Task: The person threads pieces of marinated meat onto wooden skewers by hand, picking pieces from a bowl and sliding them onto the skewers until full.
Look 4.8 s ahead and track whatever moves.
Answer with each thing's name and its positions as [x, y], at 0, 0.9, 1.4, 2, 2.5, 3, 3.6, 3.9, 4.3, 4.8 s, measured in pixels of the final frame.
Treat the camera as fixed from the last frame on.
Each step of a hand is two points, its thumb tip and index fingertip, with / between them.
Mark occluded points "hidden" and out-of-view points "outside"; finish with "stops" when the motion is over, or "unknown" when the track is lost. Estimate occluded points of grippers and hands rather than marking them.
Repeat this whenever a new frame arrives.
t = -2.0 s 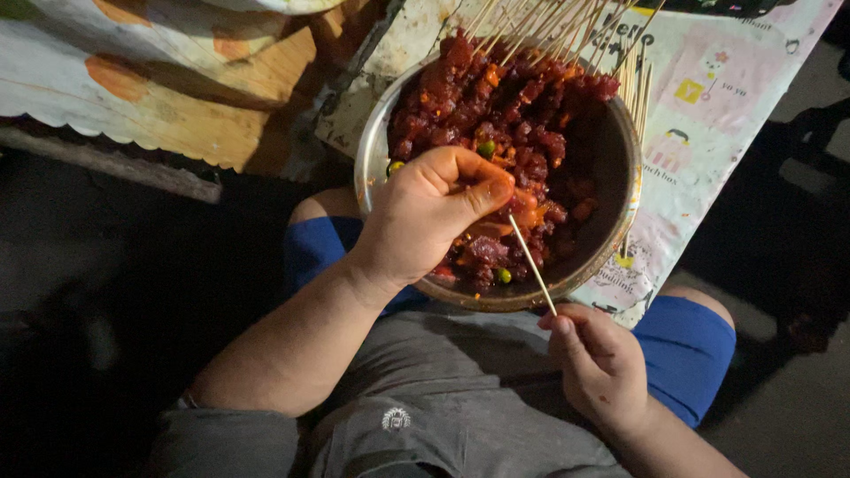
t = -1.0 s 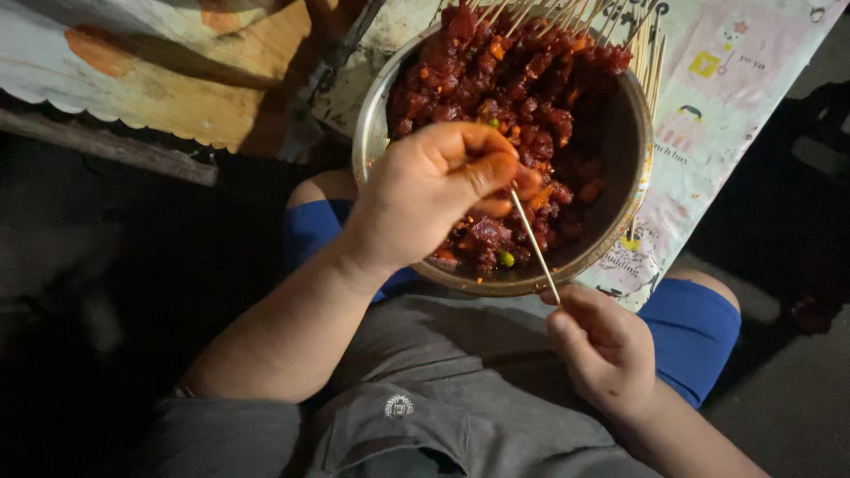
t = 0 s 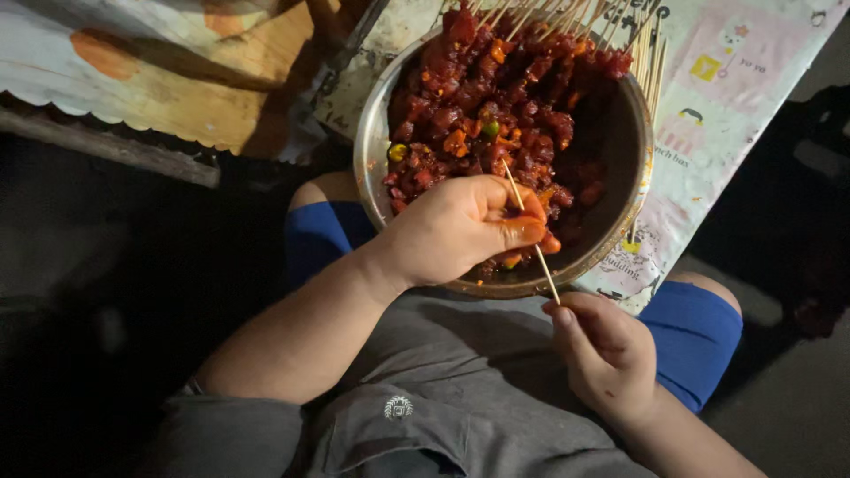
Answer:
wooden skewer: [531, 234] [577, 212] [562, 218] [529, 234] [522, 235] stops
rounded red meat chunk: [530, 231] [578, 240] [565, 243] [535, 255] [531, 258] stops
red marinated meat strip: hidden hidden [468, 165] [483, 160] [482, 164] [482, 165] [483, 178] [484, 182] [488, 184] [496, 193]
left hand: [537, 226]/[550, 219] [514, 215]/[518, 209] [466, 157]/[484, 138] [470, 138]/[492, 135] [475, 143]/[491, 139] [469, 146]/[487, 139] [484, 160]/[501, 153] [497, 187]/[511, 175] [475, 149]/[496, 143] [489, 165]/[497, 163]
right hand: [561, 314]/[552, 308] [592, 299]/[580, 297] [584, 304]/[571, 299] [561, 313]/[550, 306] [557, 313]/[550, 306] [556, 312]/[548, 308] [554, 314]/[550, 309] stops

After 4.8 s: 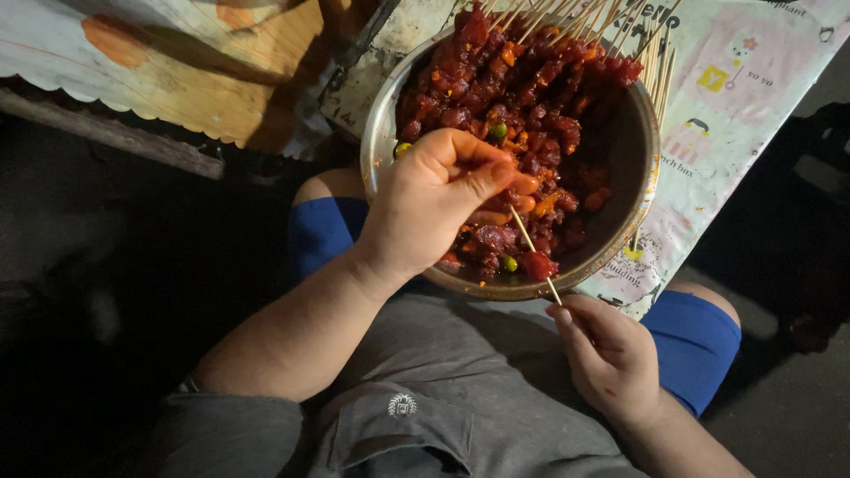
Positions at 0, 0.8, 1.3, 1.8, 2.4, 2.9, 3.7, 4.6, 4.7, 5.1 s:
wooden skewer: [529, 242] [534, 244] [538, 246] [542, 243] [566, 219] [568, 222] [549, 229] [528, 239] stops
rounded red meat chunk: [538, 266] [543, 271] [546, 273] [550, 270] [569, 247] [570, 248] [553, 252] [535, 259] stops
red marinated meat strip: [505, 194] [521, 211] [530, 214] [546, 241] [566, 215] [568, 216] [546, 223] [526, 232] stops
left hand: [499, 166]/[507, 164] [508, 186]/[523, 185] [523, 190]/[539, 187] [549, 238]/[563, 207] [476, 204]/[490, 186] [490, 235]/[489, 225] [470, 149]/[494, 157] [467, 138]/[492, 145] [470, 137]/[492, 142] [479, 145]/[492, 145]
right hand: [562, 317]/[556, 309] [567, 321]/[557, 318] [565, 322]/[557, 317] [567, 319]/[559, 317] [587, 309]/[572, 298] [587, 310]/[571, 300] [575, 313]/[562, 308] [562, 318]/[549, 314] stops

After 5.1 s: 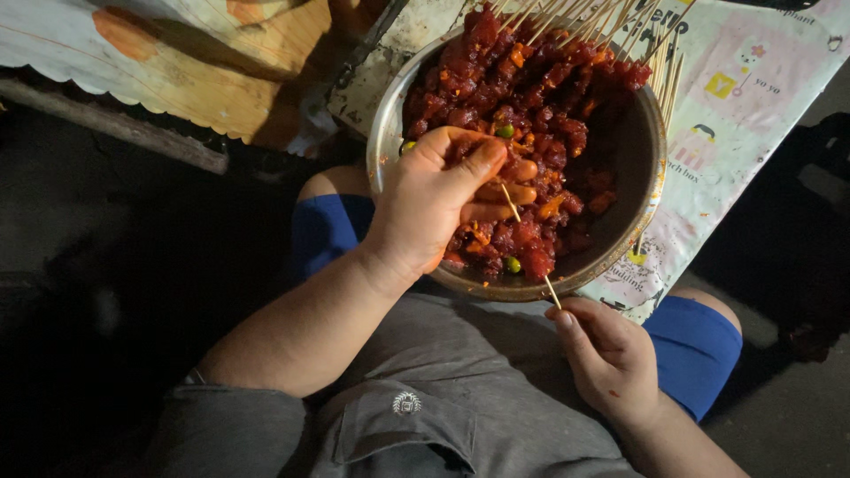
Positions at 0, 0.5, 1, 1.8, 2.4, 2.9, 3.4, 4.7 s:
wooden skewer: [530, 243] [539, 245] [564, 233] [528, 244] [530, 245] stops
rounded red meat chunk: [537, 262] [546, 264] [566, 253] [536, 264] [538, 266] [544, 268] [545, 271] [544, 276]
red marinated meat strip: [526, 235] [537, 236] [563, 221] [524, 236] [529, 240] [537, 243] [537, 242] [536, 250]
dark red meat piece: [494, 170] [507, 165] [503, 172] [494, 169] [502, 178] [523, 188] [519, 183] [519, 202]
left hand: [488, 144]/[500, 146] [489, 154]/[504, 151] [495, 169]/[512, 146] [480, 144]/[492, 143] [498, 156]/[506, 153] [501, 180]/[512, 177] [493, 168]/[511, 141] [491, 164]/[505, 162]
right hand: [562, 318]/[553, 315] [568, 320]/[560, 318] [581, 312]/[567, 307] [561, 318]/[554, 314] [561, 320]/[556, 314] [563, 319]/[558, 315] [565, 326]/[553, 322] [568, 331]/[557, 324]

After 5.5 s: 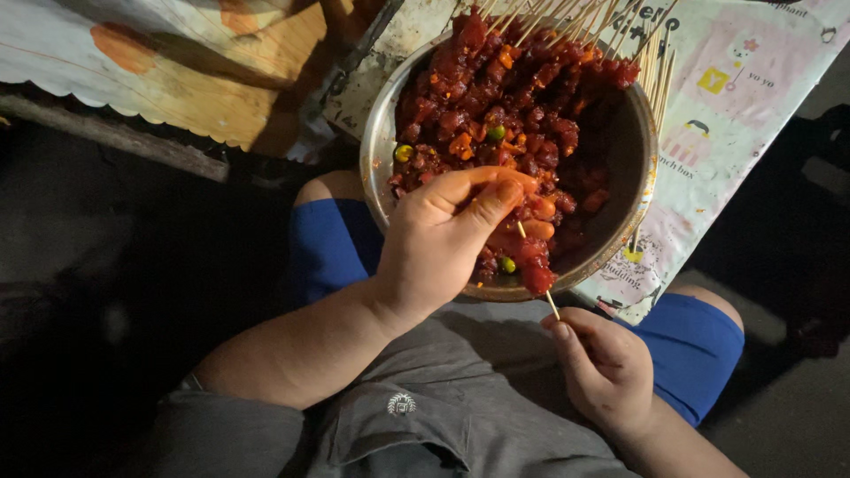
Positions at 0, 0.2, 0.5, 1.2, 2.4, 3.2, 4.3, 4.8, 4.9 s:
wooden skewer: [530, 248] [532, 248] [535, 250] [543, 222] [543, 221] [568, 210] [579, 208] [550, 218] [538, 226]
rounded red meat chunk: [538, 278] [540, 281] [542, 282] [549, 244] [550, 268] [571, 261] [579, 259] [558, 267] [549, 272]
red marinated meat strip: [530, 254] [533, 257] [535, 260] [541, 213] [546, 239] [571, 234] [579, 232] [553, 241] [544, 248]
dark red meat piece: [515, 212] [521, 219] [530, 237] [535, 180] [542, 213] [567, 204] [576, 201] [549, 213] [538, 221]
small red meat piece: hidden hidden hidden hidden hidden hidden [482, 178] [473, 158] [473, 153]
left hand: [503, 189]/[530, 190] [518, 198]/[537, 198] [527, 212]/[551, 222] [553, 231]/[570, 233] [492, 179]/[506, 151] [498, 233]/[504, 226] [483, 189]/[505, 166] [475, 167]/[488, 136] [466, 154]/[480, 130]
right hand: [559, 329]/[551, 323] [556, 329]/[550, 325] [560, 334]/[555, 326] [558, 321]/[551, 315] [562, 317]/[552, 311] [579, 309]/[570, 303] [587, 307]/[575, 303] [571, 315]/[561, 306] [565, 319]/[555, 310]

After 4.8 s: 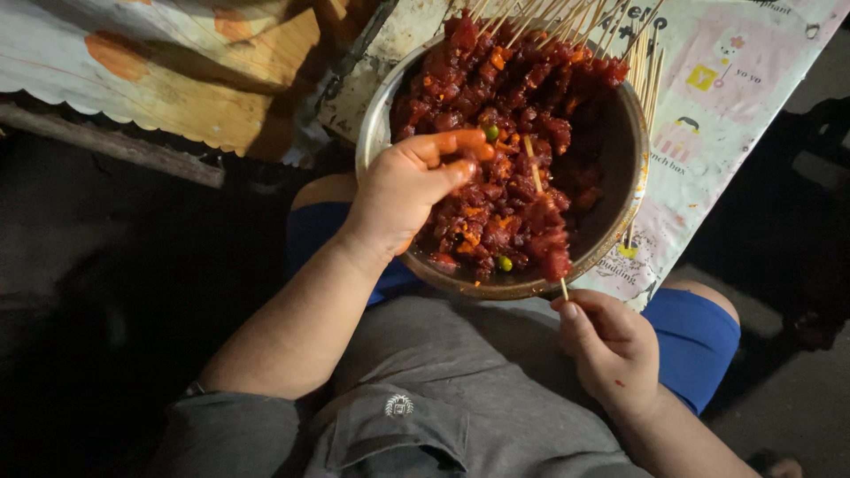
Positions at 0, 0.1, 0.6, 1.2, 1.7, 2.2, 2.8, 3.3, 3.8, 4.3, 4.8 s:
wooden skewer: [546, 216] [534, 225] [507, 239] [513, 237] [533, 241] [521, 241] [517, 241] [541, 222] stops
rounded red meat chunk: [555, 264] [546, 270] [529, 280] [536, 280] [547, 280] [539, 285] [537, 282] [553, 267] stops
red marinated meat strip: [550, 239] [541, 246] [519, 257] [526, 258] [538, 257] [531, 263] [526, 260] [546, 243] stops
dark red meat piece: [545, 211] [534, 219] [506, 234] [512, 234] [529, 233] [520, 239] [515, 238] [538, 217] stops
small red meat piece: [469, 158] [468, 153] [467, 158] [482, 177] [492, 163] [481, 160] [469, 164] [467, 188] [468, 178] [483, 177] [491, 191]
left hand: [470, 167]/[483, 136] [461, 155]/[475, 130] [458, 141]/[468, 123] [474, 155]/[488, 143] [470, 159]/[495, 144] [460, 136]/[501, 136] [466, 156]/[482, 164] [464, 168]/[475, 189] [453, 186]/[476, 182] [471, 186]/[487, 174] [470, 201]/[477, 207]
right hand: [569, 311]/[559, 303] [563, 315]/[553, 307] [547, 320]/[545, 313] [554, 319]/[551, 312] [564, 319]/[557, 317] [559, 323]/[553, 320] [554, 321]/[552, 318] [570, 313]/[561, 305] stops

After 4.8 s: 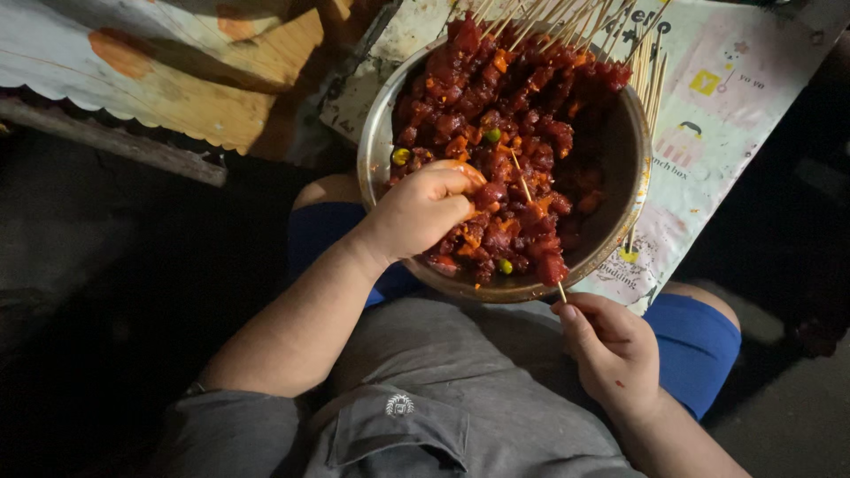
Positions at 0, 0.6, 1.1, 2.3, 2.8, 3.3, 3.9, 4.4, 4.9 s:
wooden skewer: [538, 226] [542, 224] [537, 237] [511, 241] [510, 244] [519, 241] [517, 244] [521, 244] [530, 248]
rounded red meat chunk: [551, 270] [555, 267] [547, 272] [532, 284] [531, 287] [540, 283] [540, 286] [543, 287] [547, 293]
red marinated meat strip: [545, 247] [548, 245] [541, 249] [522, 263] [521, 265] [530, 262] [530, 268] [534, 268] [540, 273]
dark red meat piece: [537, 220] [540, 219] [531, 224] [508, 240] [510, 245] [519, 241] [520, 249] [525, 252] [533, 257]
glossy red meat strip: hidden [474, 164] [475, 190] [458, 153] [472, 176] [481, 183] [490, 206] [494, 206] [516, 230]
left hand: [471, 204]/[477, 210] [475, 178]/[490, 169] [462, 188]/[470, 180] [459, 148]/[477, 134] [478, 174]/[489, 166] [463, 150]/[477, 151] [493, 184]/[498, 180] [472, 166]/[492, 172] [512, 200]/[519, 199]
right hand: [570, 316]/[559, 307] [572, 314]/[561, 307] [565, 314]/[558, 306] [551, 323]/[549, 314] [552, 324]/[549, 315] [552, 321]/[551, 316] [551, 321]/[552, 317] [561, 323]/[552, 320] [562, 328]/[556, 324]

